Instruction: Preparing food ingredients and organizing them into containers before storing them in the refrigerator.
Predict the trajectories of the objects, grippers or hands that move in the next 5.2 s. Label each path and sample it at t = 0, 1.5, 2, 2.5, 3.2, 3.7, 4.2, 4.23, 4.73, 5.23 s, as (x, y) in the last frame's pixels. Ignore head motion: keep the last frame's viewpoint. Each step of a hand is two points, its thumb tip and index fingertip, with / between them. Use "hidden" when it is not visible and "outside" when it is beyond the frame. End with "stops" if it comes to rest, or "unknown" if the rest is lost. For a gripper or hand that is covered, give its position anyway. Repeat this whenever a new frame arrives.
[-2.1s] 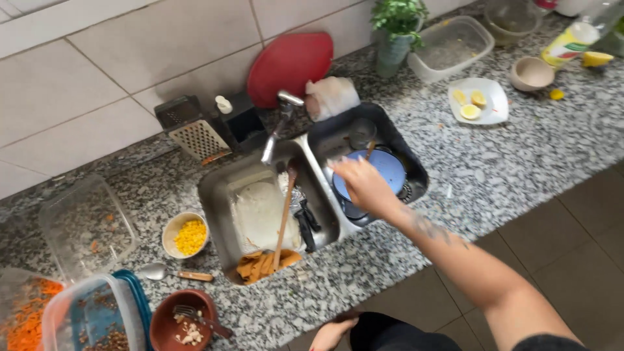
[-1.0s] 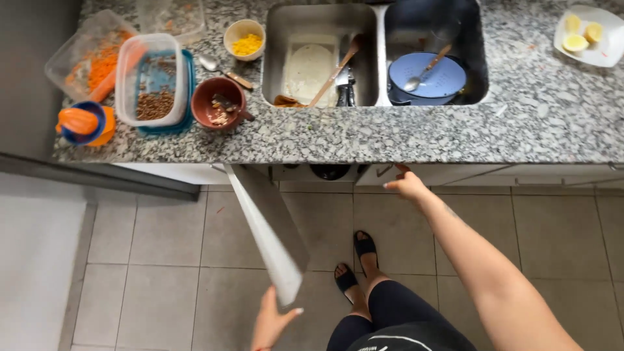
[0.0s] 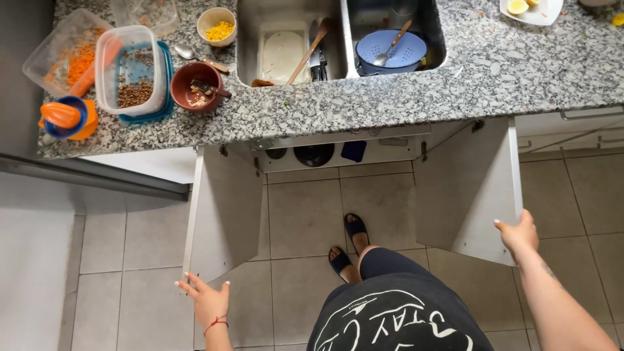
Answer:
white cabinet door: (470, 190) (501, 193) (449, 196) stops
purple square lid: (354, 151) (354, 151) (354, 151) (360, 154) (416, 195) (422, 205) (419, 205) (418, 205) (400, 207) (406, 212)
left hand: (225, 283)/(186, 276) (361, 209)/(362, 201) (358, 181)/(360, 170) (360, 164)/(361, 161) (389, 161)/(391, 152) (388, 147)/(386, 143) (360, 164)/(365, 158) (353, 163)/(357, 158) (348, 167)/(350, 165) (393, 216)/(390, 218)
right hand: (495, 220)/(521, 212) (547, 196)/(568, 198) unknown

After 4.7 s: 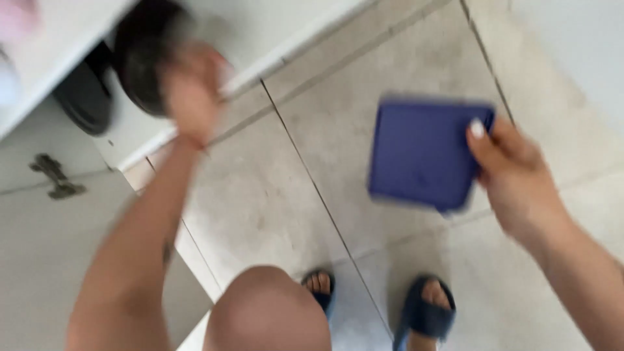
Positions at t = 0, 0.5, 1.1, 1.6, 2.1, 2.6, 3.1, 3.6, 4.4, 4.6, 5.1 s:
white cabinet door: (580, 49) (580, 49) (580, 49) outside outside outside hidden hidden hidden hidden hidden
purple square lid: (427, 154) (464, 180) (432, 211) hidden hidden hidden hidden hidden hidden hidden hidden
left hand: (223, 78)/(226, 69) (392, 247)/(385, 251) (393, 322)/(398, 160) unknown
right hand: (474, 128)/(474, 143) (475, 147)/(463, 115) (492, 225)/(531, 38) unknown

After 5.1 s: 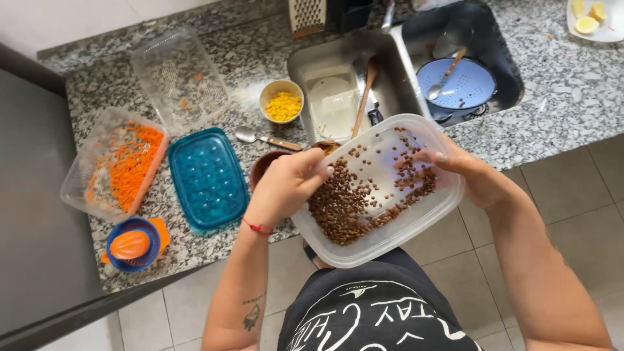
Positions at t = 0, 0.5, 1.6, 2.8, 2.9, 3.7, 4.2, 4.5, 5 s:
small white cup: (382, 184) (414, 174) outside outside outside outside stops
clear plastic lentil container: (378, 190) (538, 147) outside outside outside outside outside outside outside
left hand: (327, 176)/(318, 177) (360, 166)/(368, 156) (609, 60)/(590, 41) outside/(602, 14) outside outside outside outside outside
right hand: (429, 152)/(415, 125) outside/(611, 109) outside outside outside outside outside outside outside

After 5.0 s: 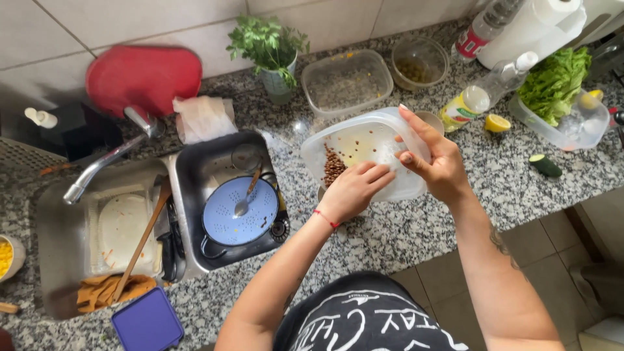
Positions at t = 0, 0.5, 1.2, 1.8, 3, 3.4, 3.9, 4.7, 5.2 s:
clear plastic lentil container: (366, 156) (372, 155) (367, 177) (364, 181) (374, 168) (372, 170) (367, 174) (376, 173) (368, 180)
left hand: (373, 180)/(392, 176) (360, 178)/(367, 171) (338, 184)/(339, 167) (366, 180)/(358, 171) (349, 184)/(359, 173) (345, 182)/(348, 166) (359, 170)/(363, 154) (349, 184)/(359, 177) (343, 189)/(347, 175)
right hand: (397, 155)/(404, 110) (398, 158)/(408, 107) (378, 200)/(386, 154) (384, 216)/(389, 171) (406, 181)/(411, 133) (402, 184)/(408, 135) (398, 186)/(403, 137) (395, 189)/(399, 141) (384, 211)/(384, 162)

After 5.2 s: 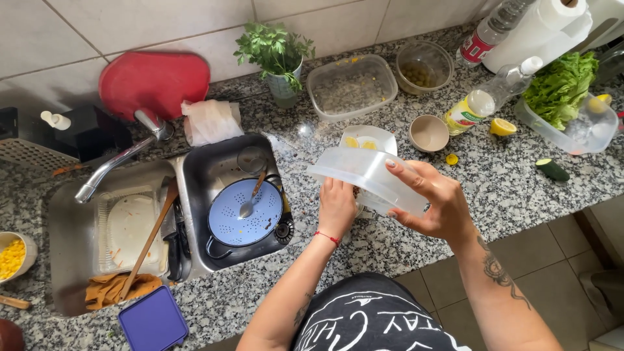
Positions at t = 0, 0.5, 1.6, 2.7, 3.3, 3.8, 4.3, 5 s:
clear plastic lentil container: (371, 182) (372, 188) (375, 177) (369, 185) (420, 162) (391, 174) (315, 186) (246, 206)
left hand: (347, 192)/(350, 178) (359, 194)/(366, 182) (345, 215)/(357, 197) (342, 211)/(357, 187) (347, 204)/(341, 209) (320, 211)/(318, 194) (233, 238)/(239, 240) (129, 314)/(137, 288)
right hand: (386, 213)/(387, 165) (388, 221)/(386, 175) (399, 211)/(402, 166) (393, 218)/(397, 171) (468, 174)/(486, 137) (440, 176)/(434, 153) (351, 201)/(343, 172) (256, 244)/(276, 237)

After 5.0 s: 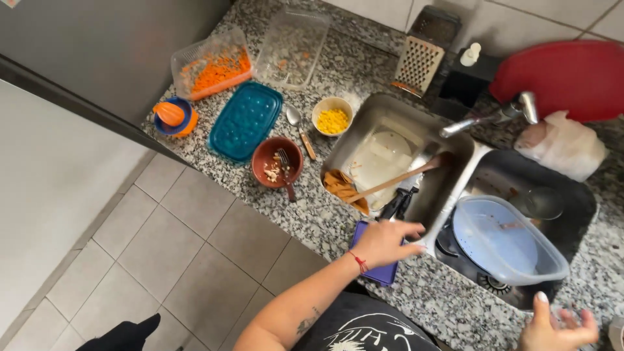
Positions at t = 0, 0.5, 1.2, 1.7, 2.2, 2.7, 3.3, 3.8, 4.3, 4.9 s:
clear tray of grated carrot: (213, 64) (213, 64) (201, 50) (192, 36) (264, 98) outside outside outside outside outside
left hand: (426, 249)/(427, 229) (413, 283)/(412, 288) (174, 77)/(166, 74) (165, 59)/(168, 55) (242, 94)/(250, 100) (454, 335)/(447, 324) outside outside outside outside
right hand: (543, 293)/(584, 315) (465, 253)/(455, 255) (335, 192)/(338, 182) (339, 207)/(344, 197) (355, 237)/(359, 223) outside outside outside outside outside

